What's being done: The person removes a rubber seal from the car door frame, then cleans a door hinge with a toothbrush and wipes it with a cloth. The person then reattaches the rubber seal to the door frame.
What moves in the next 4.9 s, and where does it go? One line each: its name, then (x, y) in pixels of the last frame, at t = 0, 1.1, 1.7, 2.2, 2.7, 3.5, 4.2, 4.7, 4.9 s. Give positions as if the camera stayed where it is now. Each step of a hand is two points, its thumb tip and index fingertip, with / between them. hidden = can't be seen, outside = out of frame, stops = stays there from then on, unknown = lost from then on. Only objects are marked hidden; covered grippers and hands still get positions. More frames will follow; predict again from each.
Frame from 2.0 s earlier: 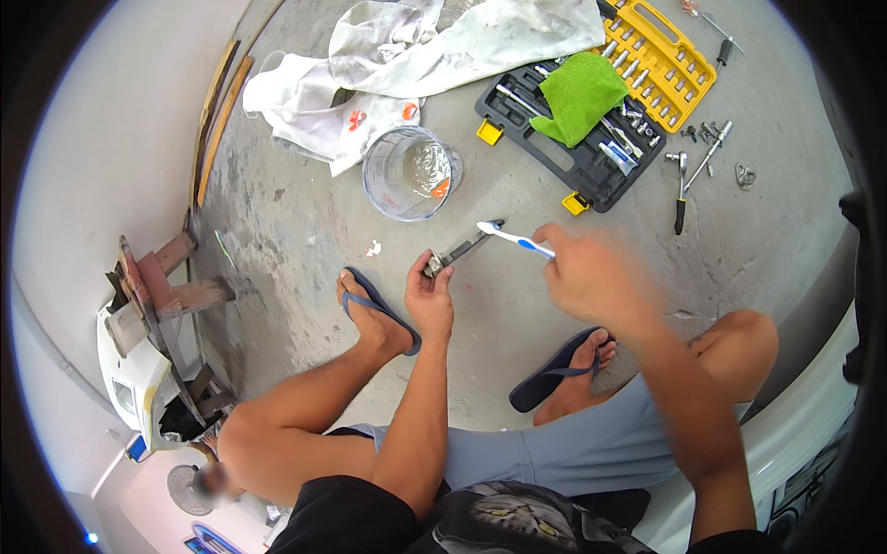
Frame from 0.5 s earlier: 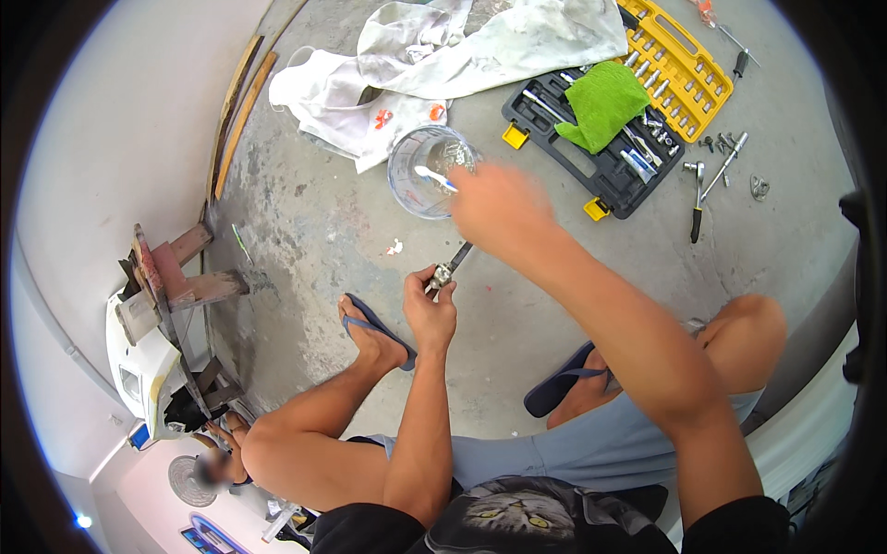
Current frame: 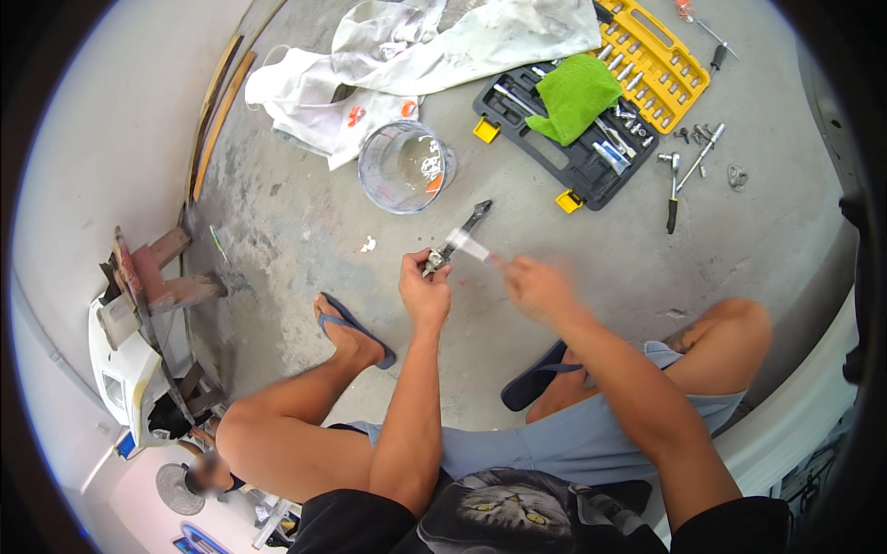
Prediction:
blue and white toothbrush: (484, 253) (465, 271) (428, 202) (426, 195) (469, 267) (479, 254) (508, 221) (490, 239) (489, 246)
metal door check hinge with black arm: (456, 240) (453, 243) (440, 248) (437, 248) (451, 234) (449, 251) stops
left hand: (447, 266)/(430, 256) (435, 264)/(436, 264) (412, 265)/(427, 268) (410, 255)/(426, 267) (420, 250)/(430, 252) (412, 263)/(437, 283) (416, 264)/(421, 268) (421, 266)/(422, 271) (427, 268)/(420, 265)
right hand: (512, 276)/(496, 255) (499, 290)/(479, 271) (468, 224)/(456, 203) (462, 216)/(459, 206) (498, 288)/(490, 279) (508, 268)/(500, 256) (531, 238)/(522, 224) (519, 257)/(505, 247) (517, 258)/(504, 246)

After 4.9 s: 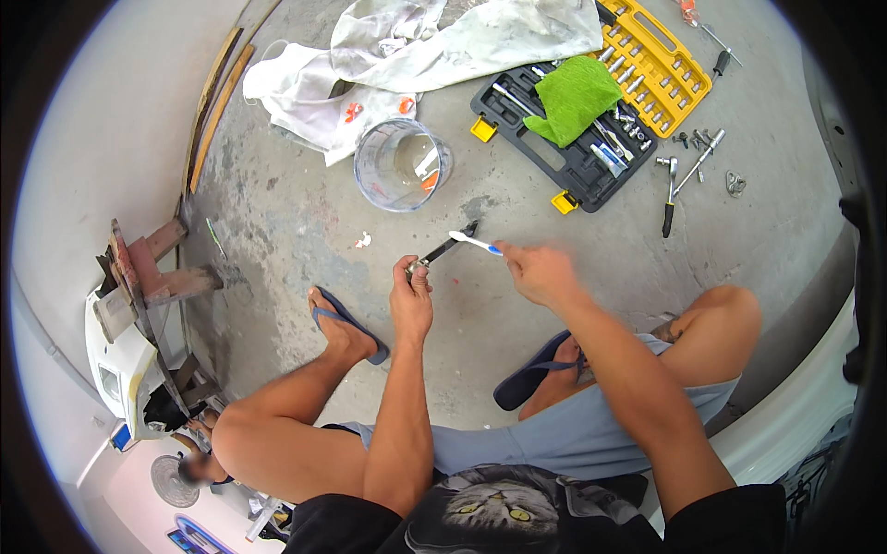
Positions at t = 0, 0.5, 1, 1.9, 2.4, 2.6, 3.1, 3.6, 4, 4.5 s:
blue and white toothbrush: (484, 245) (455, 266) (484, 232) (460, 274) (465, 238) (468, 239) (477, 226) (501, 209) stops
metal door check hinge with black arm: (439, 249) (444, 243) (440, 251) (440, 246) (435, 255) (433, 262) (429, 260) (378, 271) (370, 101) (432, 93)
stained white cloth: (491, 39) (491, 39) (491, 39) (491, 39) (491, 39) (491, 39) (491, 39) (483, 40) (441, 57) (490, 104)
left hand: (421, 265)/(415, 262) (433, 285)/(424, 270) (430, 288)/(423, 271) (428, 282)/(429, 273) (414, 276)/(431, 286) (418, 283)/(432, 293) (408, 279)/(426, 293) (365, 298)/(384, 304) (350, 135)/(376, 144) (445, 85)/(444, 117)
right hand: (511, 258)/(499, 245) (488, 287)/(470, 268) (510, 254)/(495, 236) (484, 280)/(472, 271) (490, 258)/(488, 252) (490, 258)/(492, 255) (499, 242)/(501, 240) (522, 38)/(565, 15) (488, 70)/(449, 48) (488, 86)/(465, 80)

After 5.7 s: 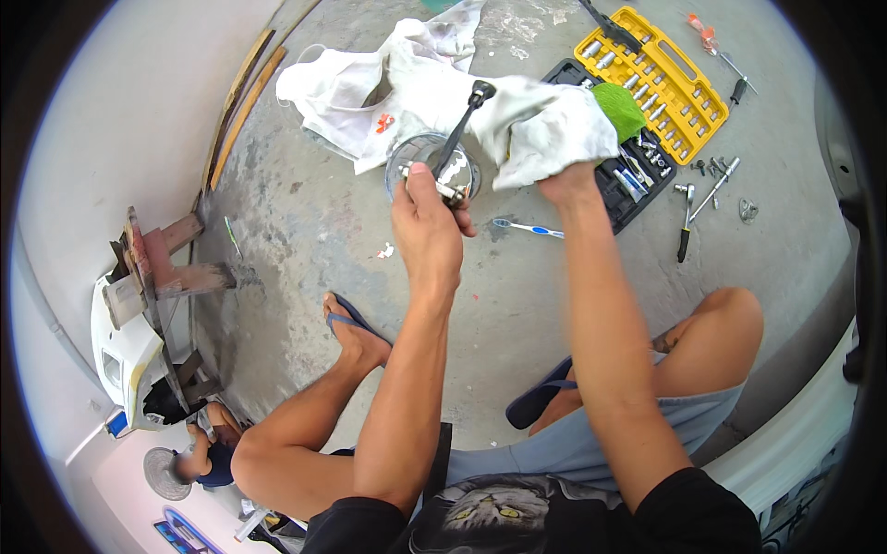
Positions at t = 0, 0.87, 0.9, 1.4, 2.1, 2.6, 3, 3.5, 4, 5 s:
metal door check hinge with black arm: (453, 141) (448, 166) (452, 166) (436, 183) (407, 175) (403, 189) (369, 174) (458, 197) (470, 205) (499, 230)
stained white cloth: (520, 118) (509, 121) (511, 124) (514, 164) (498, 139) (491, 170) (513, 156) (480, 134) (486, 130) (554, 64)
left hand: (420, 162)/(446, 182) (439, 200)/(413, 174) (438, 200)/(414, 174) (382, 200)/(408, 194) (364, 196)/(373, 182) (359, 200)/(370, 185) (339, 197)/(331, 170) (471, 209)/(449, 172) (478, 224)/(463, 193) (482, 270)/(471, 252)
right hand: (559, 95)/(526, 82) (493, 117)/(490, 100) (491, 115)/(491, 100) (519, 156)/(499, 150) (515, 140)/(495, 121) (487, 178)/(475, 169) (481, 172)/(481, 135) (491, 130)/(473, 123) (456, 144)/(454, 134) (546, 107)/(536, 115)

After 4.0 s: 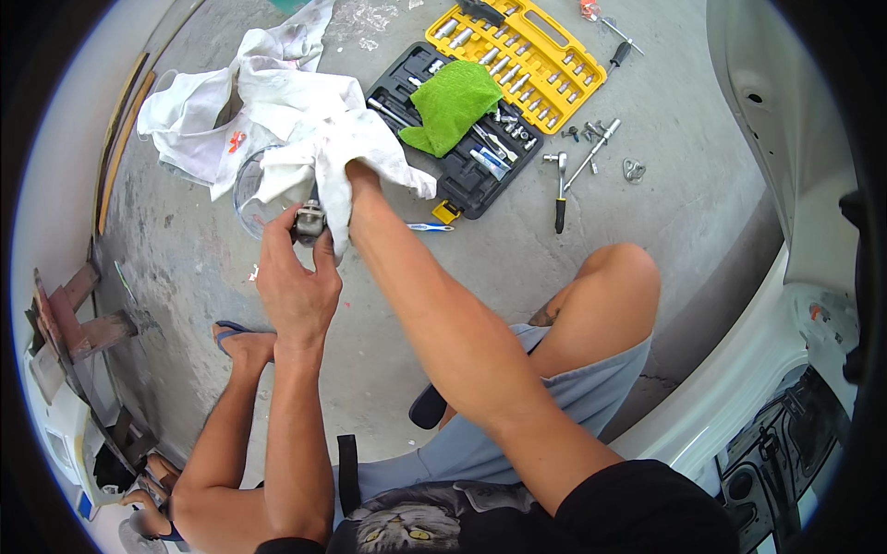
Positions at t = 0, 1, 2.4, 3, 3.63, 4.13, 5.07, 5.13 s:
metal door check hinge with black arm: (310, 217) (346, 237) (462, 273) (483, 285) (457, 299) (322, 266) hidden hidden
stained white cloth: (333, 132) (401, 50) (391, 67) stops
small dark bolt: (572, 133) (572, 133) (572, 133) (572, 133) (574, 133) (636, 156) hidden hidden
left hand: (318, 237)/(297, 207) (332, 283)/(322, 264) (429, 292)/(421, 262) (456, 290)/(439, 265) (436, 308)/(426, 292) (282, 293)/(284, 274) unknown
right hand: (292, 155)/(292, 144) (386, 97)/(378, 108) (616, 137)/(619, 132) (644, 162)/(650, 171) (578, 138)/(578, 123) (748, 303)/(743, 300) unknown

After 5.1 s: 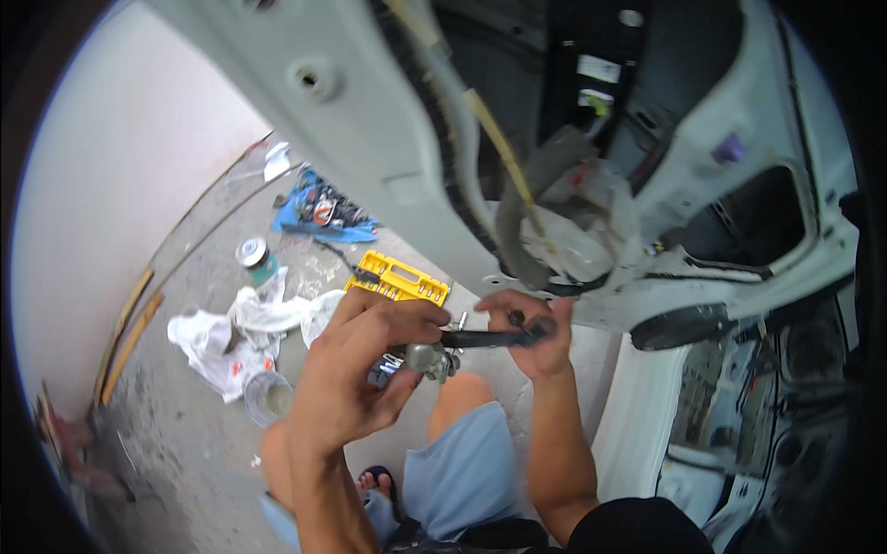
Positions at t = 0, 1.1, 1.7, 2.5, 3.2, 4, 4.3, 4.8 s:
metal door check hinge with black arm: (473, 339) (768, 482) (744, 422) (748, 404) (760, 332) (729, 206) (727, 181) hidden
small dark bolt: (517, 319) (768, 494) (746, 418) (742, 406) hidden hidden hidden hidden
white car door: (644, 145) (627, 84) (742, 105) (598, 56) (820, 179) stops
left hand: (416, 372)/(434, 333) (480, 329)/(514, 318) (701, 420)/(697, 364) (496, 371)/(504, 361) (773, 297)/(755, 293) (743, 215)/(730, 171) (740, 194)/(729, 152) (720, 190)/(726, 163)
right hand: (571, 294)/(478, 302) (792, 489)/(786, 486) (790, 416)/(778, 417) (779, 396)/(771, 393) (781, 340)/(755, 325) (749, 349)/(741, 346) (745, 335)/(733, 330) (731, 307)/(714, 298)

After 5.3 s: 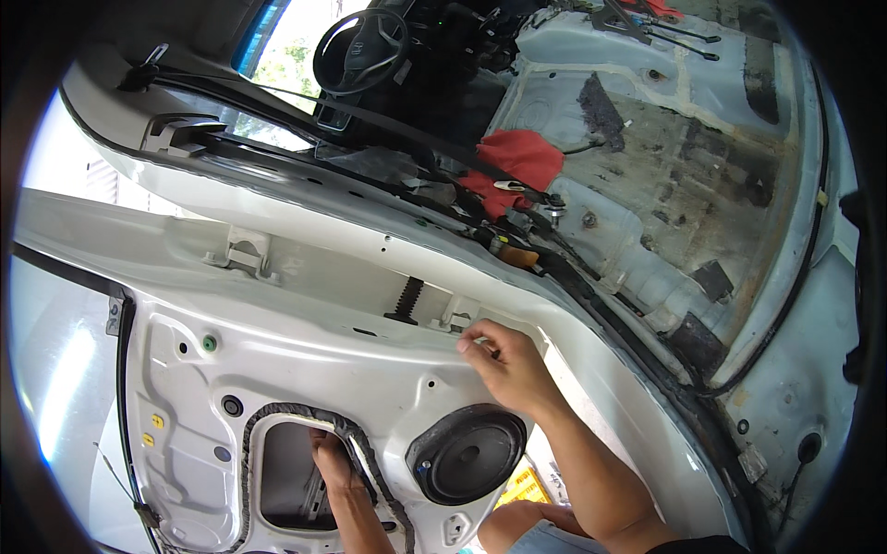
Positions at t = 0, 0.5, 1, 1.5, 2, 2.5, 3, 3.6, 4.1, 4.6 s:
metal door check hinge with black arm: hidden hidden (360, 338) (381, 322) (399, 299) (410, 271) (408, 273) (428, 254) (426, 245) (430, 239)
white car door: (229, 460) (229, 460) (229, 460) (229, 460) (229, 460) (229, 460) (229, 460) (229, 460) (236, 483) (239, 483)
left hand: (339, 427)/(330, 403) (323, 430)/(306, 409) (322, 426)/(300, 406) (340, 418)/(332, 394) (377, 403)/(373, 384) (374, 347)/(379, 332) (371, 350)/(377, 335) (379, 343)/(386, 328) (384, 344)/(393, 327) (392, 328)/(401, 311)
right hand: (460, 343)/(463, 342) (392, 334)/(373, 334) (378, 332)/(363, 327) (372, 320)/(376, 315) (392, 290)/(396, 291) (420, 233)/(419, 247) (412, 225)/(412, 241) (422, 241)/(427, 268) (419, 259)/(430, 241) (422, 244)/(422, 230)

